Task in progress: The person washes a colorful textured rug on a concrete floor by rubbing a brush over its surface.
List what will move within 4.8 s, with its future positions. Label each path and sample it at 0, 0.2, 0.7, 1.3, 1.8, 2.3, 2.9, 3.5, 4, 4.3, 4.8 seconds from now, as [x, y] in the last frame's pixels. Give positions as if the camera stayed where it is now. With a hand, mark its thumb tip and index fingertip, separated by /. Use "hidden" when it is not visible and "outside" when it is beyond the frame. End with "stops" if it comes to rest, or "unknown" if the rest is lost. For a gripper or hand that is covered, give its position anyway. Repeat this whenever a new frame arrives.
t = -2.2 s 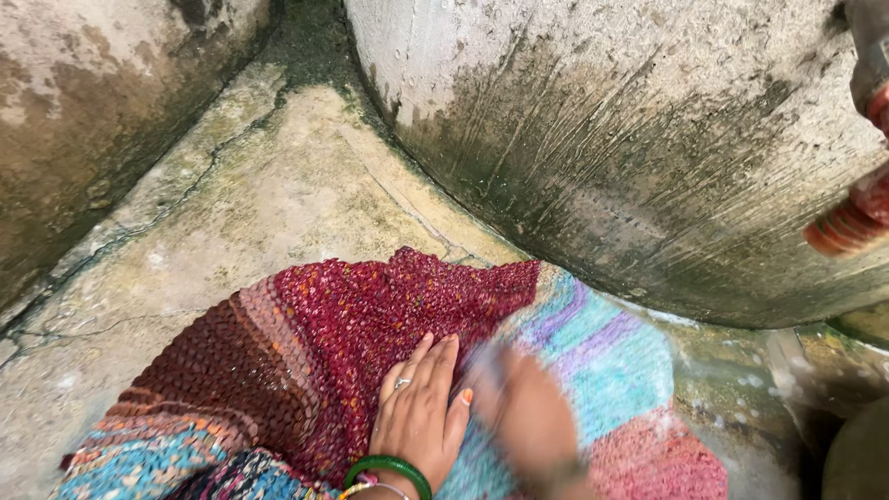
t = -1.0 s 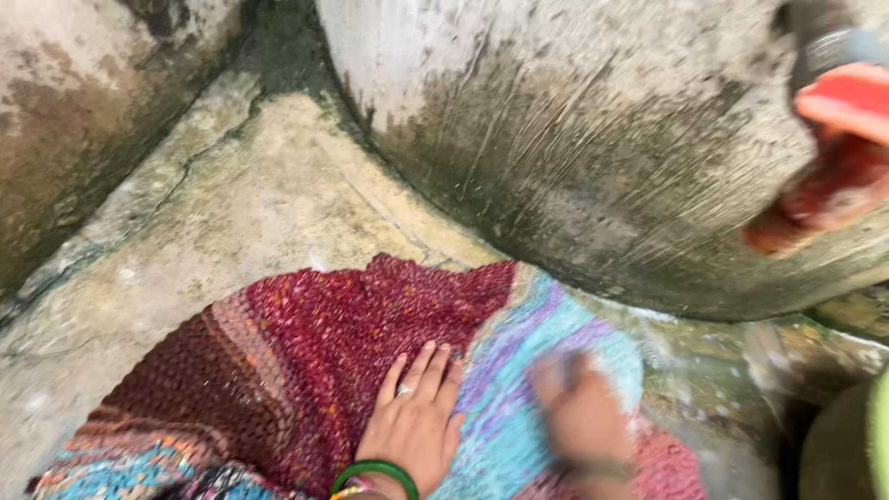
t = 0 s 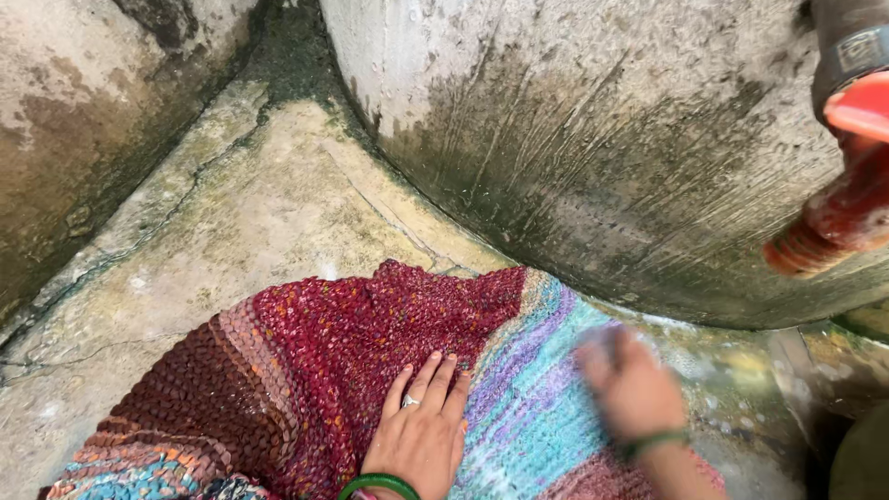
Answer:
colorful woven rug: [354, 386] [354, 386] [354, 386] [354, 386] [354, 386] [398, 424] [398, 451] [403, 460] [369, 387] [377, 416] [352, 380]
small scrub brush: [600, 346] [611, 338] [648, 344] [615, 340] [571, 333] [667, 469] [494, 357] [529, 394] [564, 334] [600, 355] [539, 443]
left hand: [459, 428]/[462, 374] [459, 422]/[457, 372] [459, 427]/[457, 376] [461, 423]/[460, 377] [460, 417]/[442, 356] outside [332, 306]/[328, 306] [320, 377]/[293, 357] [244, 145]/[185, 75] [403, 369]/[384, 315] outside/[424, 454]
right hand: [583, 346]/[617, 335] [596, 329]/[631, 333] [635, 326]/[673, 338] [599, 337]/[635, 337] [548, 340]/[584, 307] [646, 493]/[649, 475] [479, 361]/[500, 330] [505, 361]/[512, 340] [550, 314]/[594, 293] [573, 349]/[609, 326] [537, 467]/[546, 407]

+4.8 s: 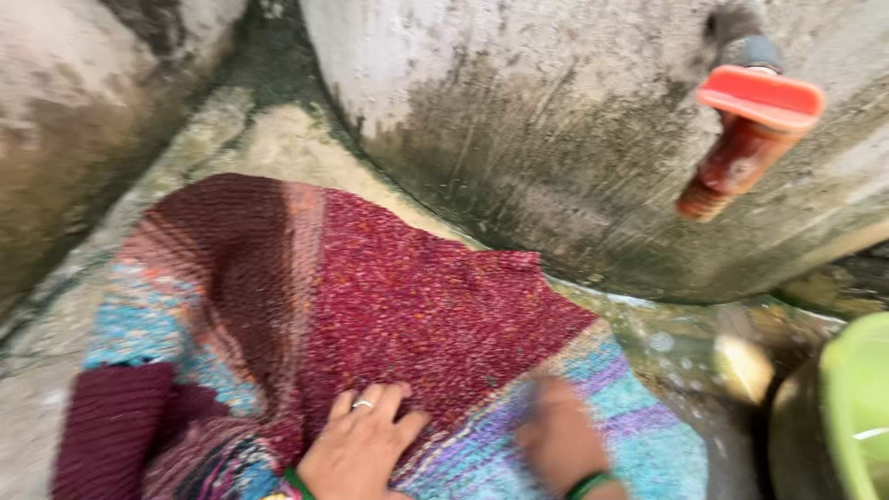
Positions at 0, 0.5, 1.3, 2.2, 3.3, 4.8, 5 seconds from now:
small scrub brush: [528, 407] [580, 332] [482, 378] [586, 352] [588, 333] [476, 449] [604, 349]
left hand: outside/[421, 416] [456, 401]/[435, 328] [446, 390]/[440, 326] [450, 390]/[440, 327] [445, 392]/[434, 328] stops
right hand: [527, 428]/[533, 375] [570, 344]/[582, 306] [472, 406]/[493, 345] [570, 353]/[599, 330] [570, 340]/[600, 318] [549, 397]/[565, 363] [582, 356]/[610, 328]

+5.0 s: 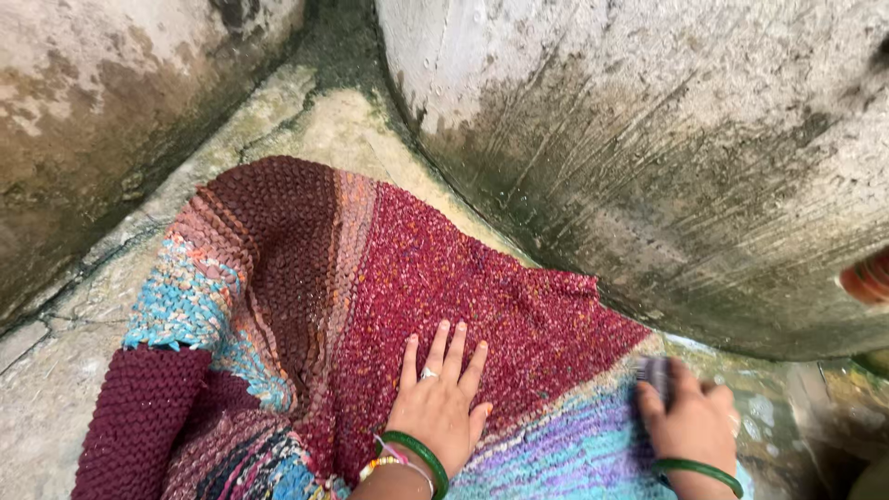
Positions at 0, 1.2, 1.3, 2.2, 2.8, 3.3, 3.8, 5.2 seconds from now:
small scrub brush: [656, 385] [661, 296] [618, 214] [640, 372] [482, 433] [459, 418] [490, 422] [579, 401]
red plastic tap handle: outside outside [873, 155] outside outside outside hidden hidden
left hand: [488, 405]/[482, 338] outside outside outside [435, 396]/[432, 326] [427, 389]/[432, 324] stops
right hand: [631, 388]/[664, 363] [680, 237]/[638, 222] [676, 226]/[632, 211] [623, 287]/[566, 290] [490, 441]/[518, 393] [465, 452]/[455, 408] [490, 442]/[489, 423] [580, 434]/[577, 384]

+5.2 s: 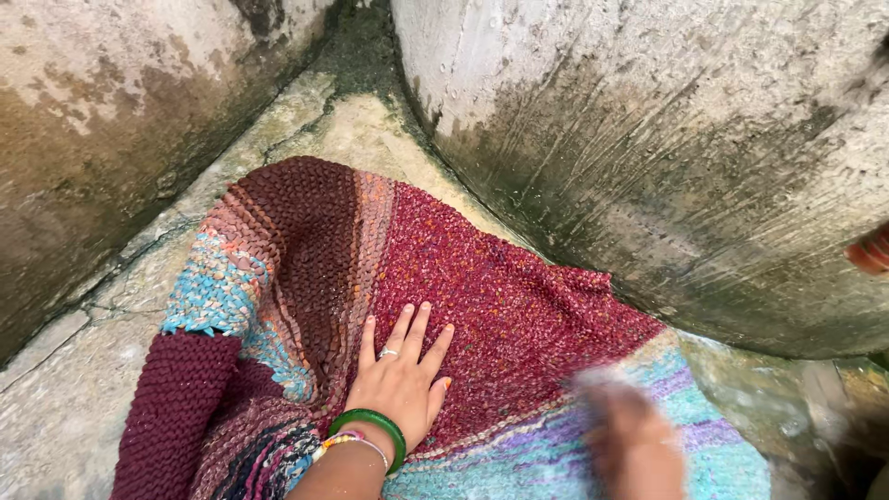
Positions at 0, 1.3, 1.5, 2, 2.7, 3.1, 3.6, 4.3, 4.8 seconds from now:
small scrub brush: [600, 396] [656, 396] [507, 424] [634, 433] [615, 416] [497, 452] [390, 443] [407, 440] [585, 414]
left hand: [448, 378]/[450, 319] [438, 370]/[446, 323] [433, 365]/[443, 324] [426, 369]/[441, 330] [406, 352]/[411, 318] [350, 344]/[369, 324] [397, 365]/[412, 349] [401, 363]/[415, 337] [408, 370]/[412, 338]
right hand: [602, 429]/[598, 379] [613, 395]/[650, 374] [486, 435]/[526, 393] [591, 432]/[629, 414] [584, 412]/[615, 408] [496, 483]/[504, 430] [393, 463]/[428, 421] [404, 461]/[439, 427] [567, 407]/[609, 399]

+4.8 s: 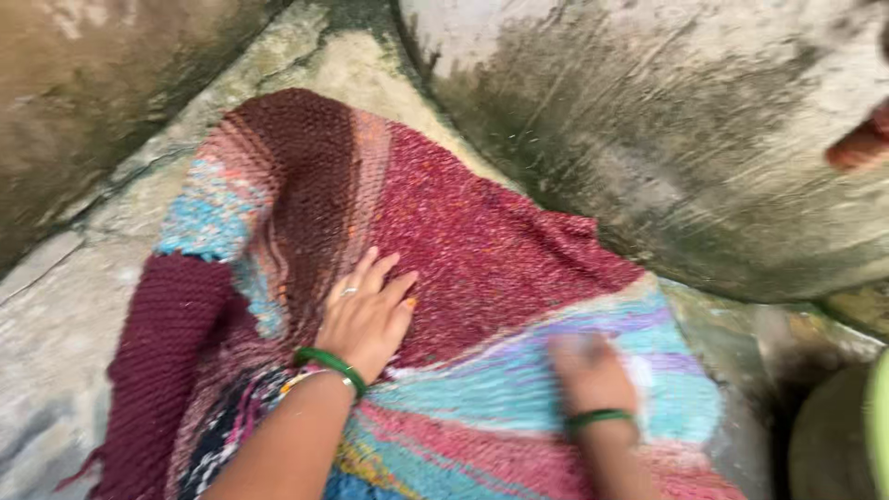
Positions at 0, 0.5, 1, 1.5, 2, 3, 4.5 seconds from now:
small scrub brush: [574, 349] [686, 363] [478, 352] [621, 335] [497, 319] [505, 271] [497, 305]
right hand: [558, 342]/[596, 336] [662, 356]/[694, 367] [480, 361]/[507, 333] [596, 343]/[652, 314] [495, 335]/[508, 283] [486, 295]/[498, 251] [488, 330]/[503, 287]

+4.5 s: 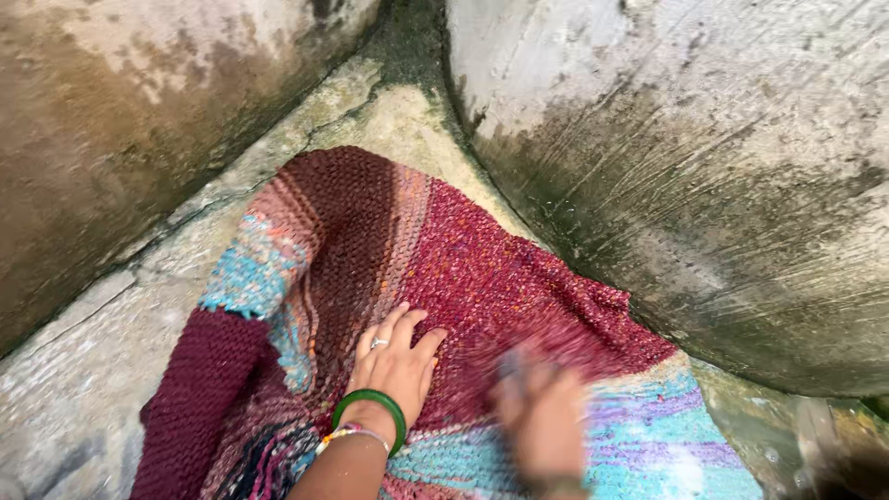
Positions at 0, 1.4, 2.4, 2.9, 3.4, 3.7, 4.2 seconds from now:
small scrub brush: [514, 371] [543, 318] [549, 415] [463, 436] [641, 440] [491, 426] [508, 410]
left hand: [430, 359]/[442, 332] [436, 358]/[437, 309] stops
right hand: [503, 396]/[522, 352] [524, 335]/[546, 295] [554, 449]/[569, 395] [488, 455]/[502, 411] [620, 438]/[648, 414] [504, 458]/[511, 402] [506, 432]/[532, 386]

